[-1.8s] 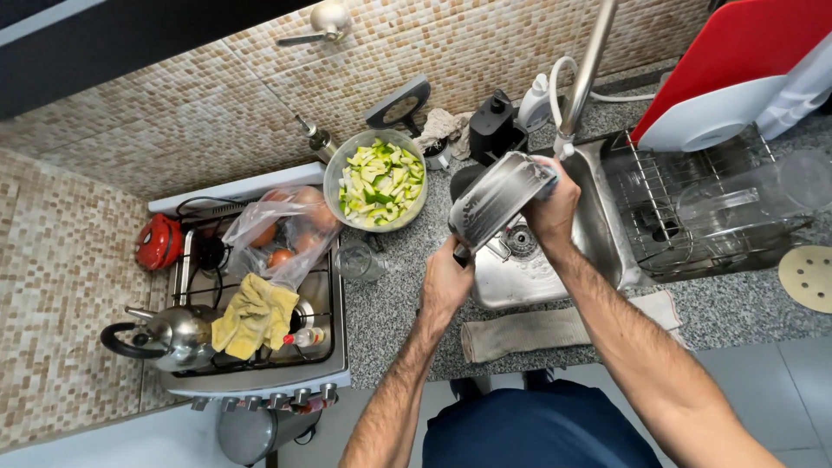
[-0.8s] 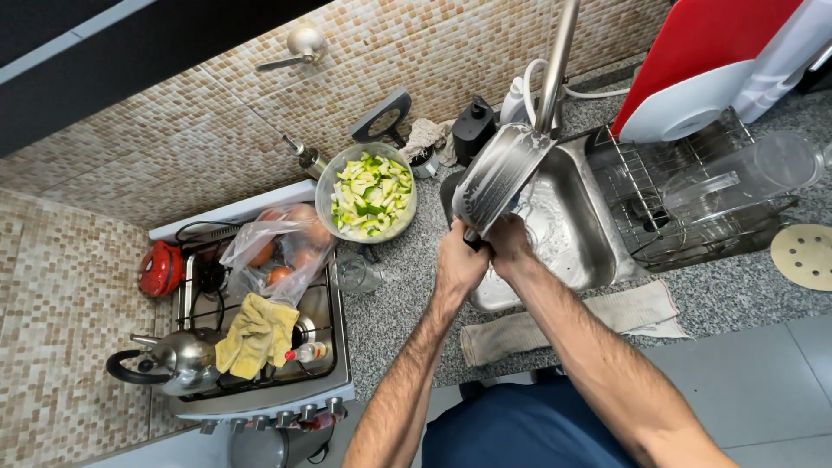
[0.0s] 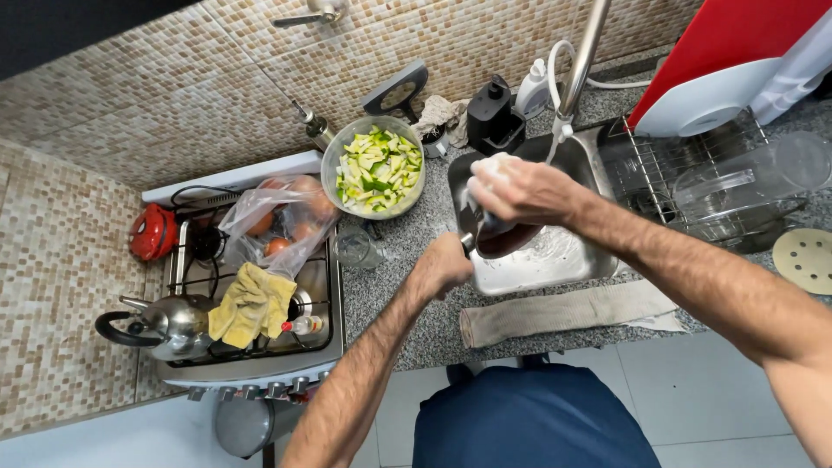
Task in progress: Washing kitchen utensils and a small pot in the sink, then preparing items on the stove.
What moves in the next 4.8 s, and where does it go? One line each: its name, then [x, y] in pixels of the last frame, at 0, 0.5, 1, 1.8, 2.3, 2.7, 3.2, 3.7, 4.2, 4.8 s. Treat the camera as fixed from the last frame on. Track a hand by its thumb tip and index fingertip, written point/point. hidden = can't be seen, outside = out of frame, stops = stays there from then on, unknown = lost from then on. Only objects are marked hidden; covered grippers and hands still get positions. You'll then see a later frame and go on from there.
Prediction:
small dark saucepan with copper interior: [503, 227] [532, 248] [512, 185] [526, 176] [514, 173] [508, 184] [494, 205] [518, 241] [538, 219] [545, 212]
blue sponge: [484, 179] [509, 243] [542, 197] [536, 200] [503, 226] [500, 234] [491, 207] [433, 255] [424, 267] [424, 267]
left hand: [473, 270]/[469, 271] [489, 281]/[480, 283] [494, 256]/[485, 260] [509, 247]/[504, 239] [504, 256]/[496, 258] [501, 261]/[498, 263] [495, 279]/[485, 285] [517, 272]/[525, 277] [548, 248]/[539, 261] [541, 248]/[522, 249]
right hand: [481, 183]/[470, 176] [491, 222]/[493, 218] [519, 195]/[523, 192] [512, 208]/[522, 197] [493, 227]/[485, 221] [505, 246]/[487, 233] [483, 229]/[476, 195] [427, 273]/[415, 255] [544, 174]/[530, 173] [529, 172]/[527, 189]

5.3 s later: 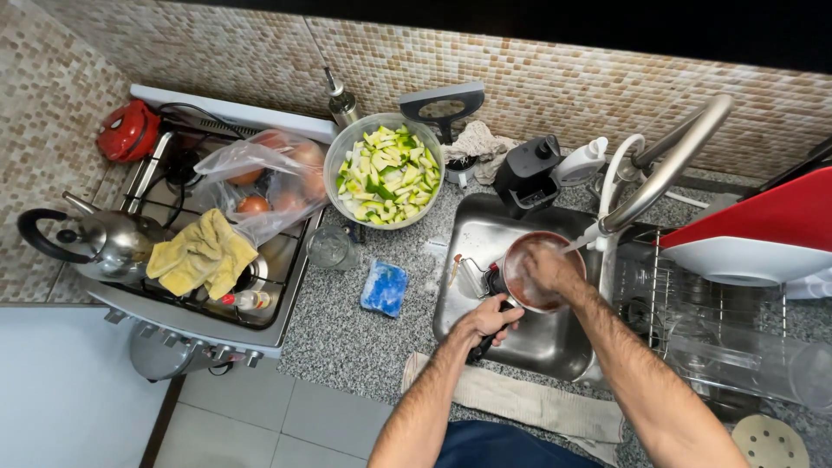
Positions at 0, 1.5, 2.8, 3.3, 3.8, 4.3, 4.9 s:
small dark saucepan with copper interior: [539, 272] [534, 275] [511, 268] [528, 262] [552, 261] [541, 264] [542, 254]
left hand: [520, 309]/[505, 298] [464, 350]/[465, 342] [464, 349]/[465, 339] [464, 346]/[466, 335] [509, 240]/[512, 250] [509, 244]/[501, 251] [518, 276]/[516, 271]
right hand: [523, 262]/[523, 260] [556, 301]/[560, 303] [533, 268]/[551, 254] [561, 268]/[564, 234] [589, 272]/[595, 243] [559, 275]/[566, 269] [562, 292]/[556, 294]

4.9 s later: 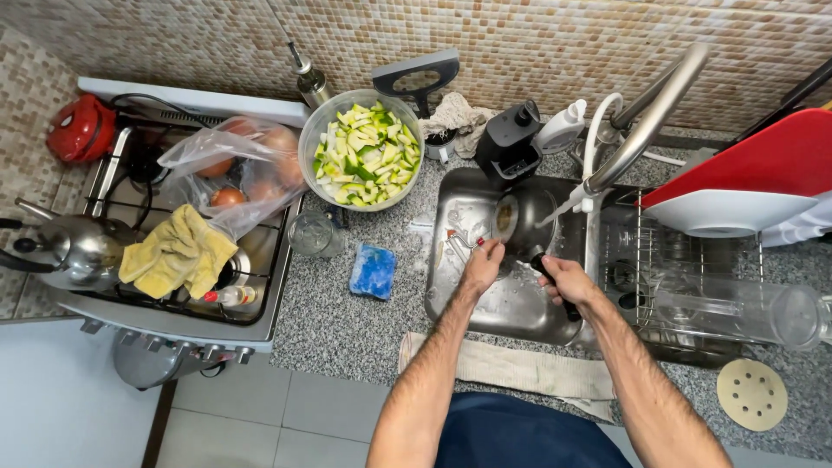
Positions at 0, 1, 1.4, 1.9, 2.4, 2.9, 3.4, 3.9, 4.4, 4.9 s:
small dark saucepan with copper interior: [525, 222] [539, 251] [530, 246] [528, 248] [520, 252] [506, 245] [519, 235] [501, 242] [473, 222] [480, 230]
left hand: [504, 247]/[501, 242] [559, 227]/[551, 215] [506, 220]/[505, 236] [482, 245]/[481, 250] [456, 250]/[457, 255] [482, 261]/[462, 236] [489, 254]/[478, 219] [486, 247]/[464, 222] [485, 241]/[463, 198] [472, 216]/[446, 208]
right hand: [548, 258]/[542, 261] [566, 276]/[553, 292] [538, 293]/[545, 289] [560, 311]/[559, 282] [551, 313]/[551, 284] [538, 306]/[538, 279] [553, 301]/[559, 274] [551, 299]/[550, 279] [566, 153]/[554, 154] [524, 293]/[525, 272]

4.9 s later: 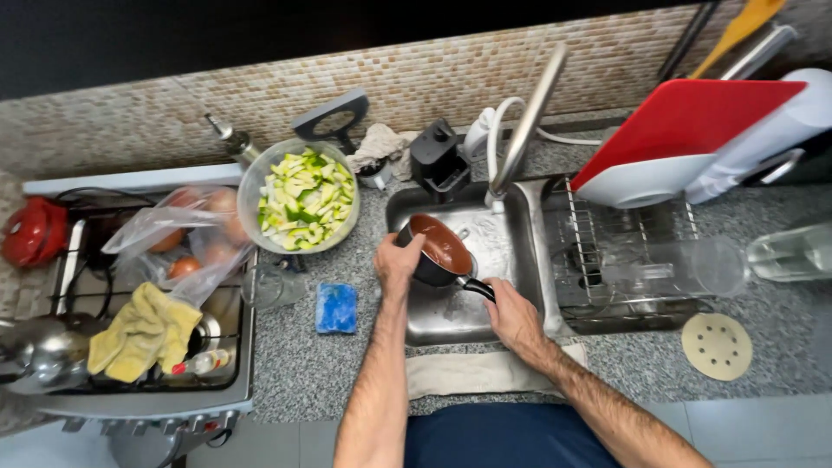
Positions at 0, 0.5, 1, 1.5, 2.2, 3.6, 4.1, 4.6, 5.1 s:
small dark saucepan with copper interior: [435, 251] [485, 300] [567, 268] [671, 204] [672, 202] [683, 240] [683, 249] [673, 252] [673, 252]
clear plastic pitcher: [676, 269] [676, 269] [676, 269] [676, 269] [676, 269] outside [826, 155] [815, 108] [717, 112]
left hand: [427, 239]/[403, 236] [479, 317]/[463, 256] [546, 277]/[508, 230] [655, 225]/[599, 193] [663, 232]/[611, 201] [660, 255]/[623, 234] [654, 263]/[620, 239] [584, 248]/[571, 228] [540, 277]/[532, 264]
right hand: [485, 302]/[484, 282] [545, 275]/[548, 286] [637, 179]/[637, 173] [656, 167]/[710, 116] [669, 173]/[702, 148] outside outside [825, 77]/outside [704, 75]/[768, 21]

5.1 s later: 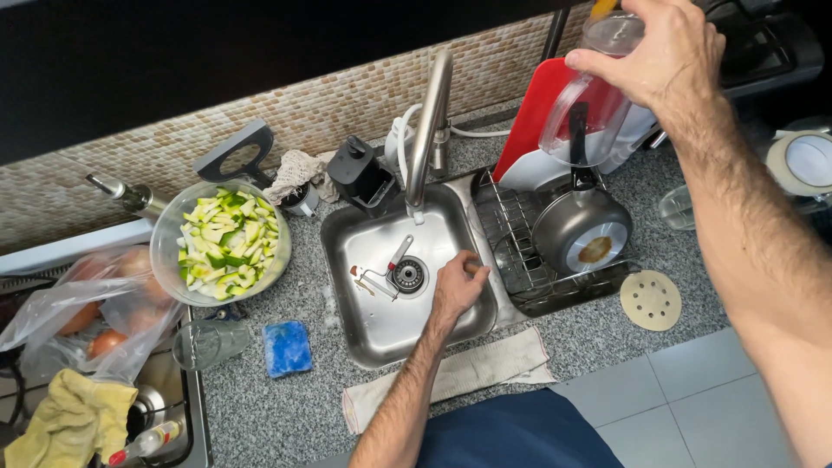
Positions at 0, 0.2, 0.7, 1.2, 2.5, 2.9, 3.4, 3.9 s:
clear plastic pitcher: [598, 94] [603, 95] [617, 109] [602, 109] stops
clear plastic bag of onions: [94, 312] [94, 312] [94, 312] [94, 312] [94, 312] [94, 312] [94, 312] outside
yellow cloth: [70, 421] [70, 421] [70, 421] [70, 421] [70, 421] outside [54, 435] [99, 402]
left hand: [485, 271]/[476, 260] [475, 282]/[468, 268] [461, 284]/[455, 272] [436, 298]/[436, 288] [201, 421]/[191, 406] [89, 416]/[75, 409] [99, 413]/[91, 408] [69, 342]/[15, 309]
right hand: [578, 63]/[618, 9] [578, 75]/outside [607, 96]/[703, 6] [532, 243]/[528, 240] [275, 264]/[302, 243] [188, 376]/[175, 367] [171, 365]/[121, 344] [165, 328]/[162, 324]

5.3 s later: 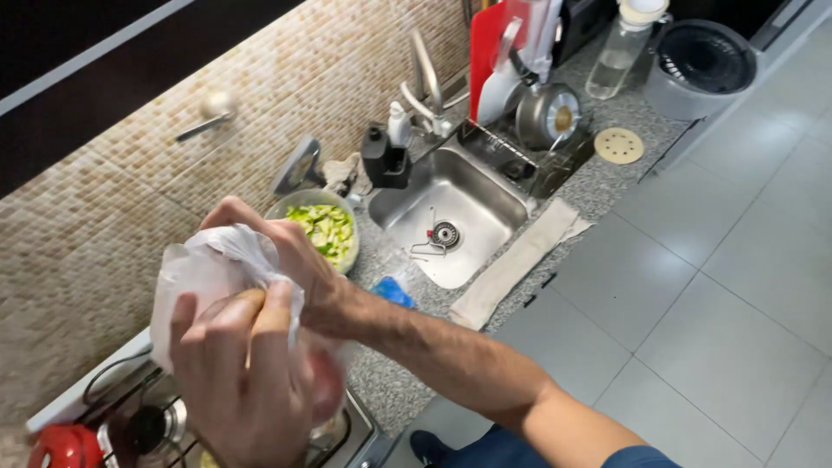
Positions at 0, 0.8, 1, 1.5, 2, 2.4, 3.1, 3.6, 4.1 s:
clear plastic bag of onions: [254, 319] [759, 126] [718, 105] [670, 69] [661, 81] [657, 81] [671, 72] [675, 80] hidden
left hand: [286, 307]/[288, 284] [678, 171]/[662, 152] [739, 137]/[658, 130] [665, 121]/[623, 108] [656, 122]/[618, 111] [645, 132]/[609, 118] [649, 124]/[621, 113] [599, 170]/[584, 163] [466, 271]/[468, 264]
right hand: [214, 281]/[210, 247] [774, 67]/[755, 80] [723, 53]/[710, 72] [679, 17]/[670, 32] [675, 126]/[694, 84] [648, 113]/[662, 105] [702, 118]/[718, 85] [633, 160]/[601, 136] [522, 206]/[504, 217]

